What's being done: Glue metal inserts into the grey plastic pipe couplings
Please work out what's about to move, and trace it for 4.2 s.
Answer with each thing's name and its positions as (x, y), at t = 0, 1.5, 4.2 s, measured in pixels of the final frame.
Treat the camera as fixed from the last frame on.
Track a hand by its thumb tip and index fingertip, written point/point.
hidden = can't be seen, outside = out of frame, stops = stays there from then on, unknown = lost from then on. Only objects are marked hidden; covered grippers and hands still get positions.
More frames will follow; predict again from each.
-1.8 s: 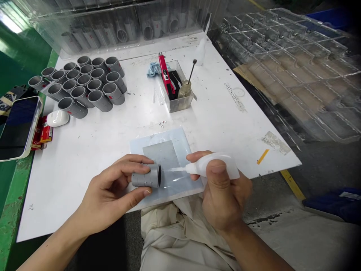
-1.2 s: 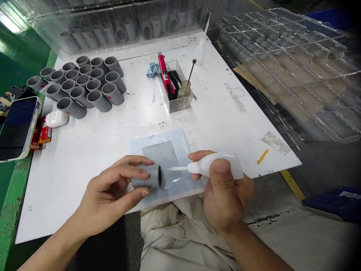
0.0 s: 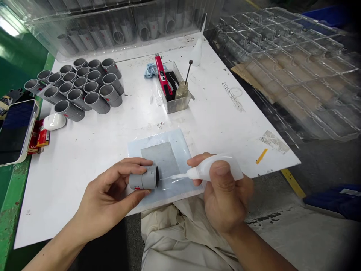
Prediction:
white glue squeeze bottle: (214, 169) (208, 165) (199, 79)
right hand: (216, 159)/(192, 167) (208, 157)/(187, 160) (224, 143)/(212, 140)

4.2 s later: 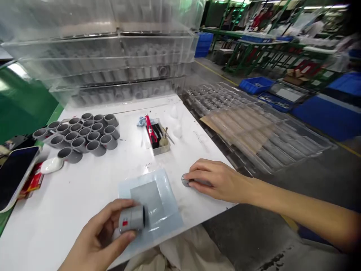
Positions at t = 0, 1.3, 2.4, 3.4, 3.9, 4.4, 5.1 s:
grey plastic pipe coupling: hidden (128, 216) (127, 216) (137, 209) (135, 204) (136, 204) (138, 211)
round metal insert: (186, 180) (146, 213) (141, 213) (137, 207) (135, 205) (136, 205) (138, 209)
thin metal applicator rod: (165, 133) (165, 133) (165, 133) (166, 132) (143, 194) (140, 193) (167, 132)
right hand: (193, 182)/(185, 179) (152, 217)/(148, 209) (149, 215)/(147, 215) (166, 130)/(166, 132) (153, 188)/(140, 187) (142, 193)/(131, 195) (168, 130)/(167, 134)

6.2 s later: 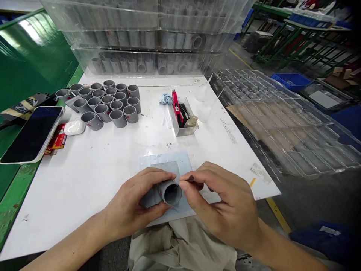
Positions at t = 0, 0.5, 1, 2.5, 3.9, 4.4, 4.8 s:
grey plastic pipe coupling: (169, 193) (165, 190) (158, 183) hidden hidden hidden hidden
grey plastic pipe coupling: (92, 120) (92, 120) (92, 120) (92, 120) (155, 197) stops
white glue squeeze bottle: (203, 113) (203, 113) hidden (214, 119) hidden (224, 204) (223, 202)
thin metal applicator rod: (184, 181) (229, 113) (200, 112) stops
left hand: (167, 202)/(175, 177) (164, 196)/(171, 174) (158, 189)/(166, 168) (25, 161)/(35, 155) (156, 206)/(161, 184) stops
right hand: (186, 181)/(181, 186) (239, 111)/(236, 116) (208, 113)/(206, 116) (208, 117)/(216, 119) unknown

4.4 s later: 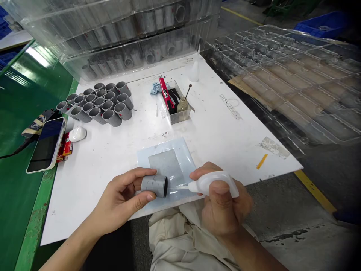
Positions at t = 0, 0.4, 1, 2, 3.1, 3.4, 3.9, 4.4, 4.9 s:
white glue squeeze bottle: (214, 184) (214, 182) (212, 177) (226, 178) (209, 176) (209, 175) (210, 177) (220, 173) (214, 171)
left hand: (155, 194)/(157, 173) (155, 193)/(157, 173) (154, 192)/(157, 172) (151, 189)/(155, 171) (153, 194)/(147, 183) (152, 195)/(147, 183) (151, 194)/(147, 183) (153, 191)/(154, 170) (150, 193)/(151, 179)
right hand: (217, 181)/(194, 180) (215, 179)/(194, 179) (212, 170)/(192, 174) (243, 174)/(204, 173) (211, 170)/(190, 168) (210, 170)/(190, 170) (213, 172)/(191, 173) (235, 166)/(200, 168) (221, 161)/(194, 166)

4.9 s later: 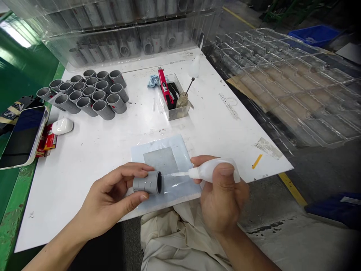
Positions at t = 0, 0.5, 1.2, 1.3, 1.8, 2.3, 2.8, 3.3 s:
left hand: (145, 193)/(147, 178) (147, 193)/(150, 173) (146, 195)/(149, 174) (146, 194)/(149, 174) (146, 193)/(147, 176) (146, 194)/(144, 184) stops
right hand: (224, 160)/(194, 165) (221, 158)/(192, 163) (215, 162)/(191, 169) (215, 162)/(190, 169) (223, 160)/(193, 164) (218, 158)/(191, 162) (212, 159)/(189, 165) (211, 165)/(189, 172)

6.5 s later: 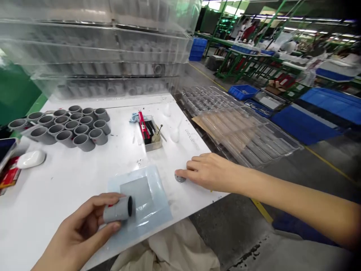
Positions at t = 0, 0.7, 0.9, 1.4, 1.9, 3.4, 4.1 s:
grey plastic pipe coupling: hidden (117, 210) (117, 210) (116, 209) (116, 209) (120, 198) (133, 195)
round metal insert: (180, 176) (171, 177) (172, 177) (143, 205) (134, 206) hidden (134, 194)
right hand: (193, 172)/(179, 172) (182, 175)/(174, 169) (177, 179)/(170, 171) (151, 204)/(145, 196) (140, 208)/(134, 201) (133, 209)/(132, 194) (158, 133)/(160, 128)

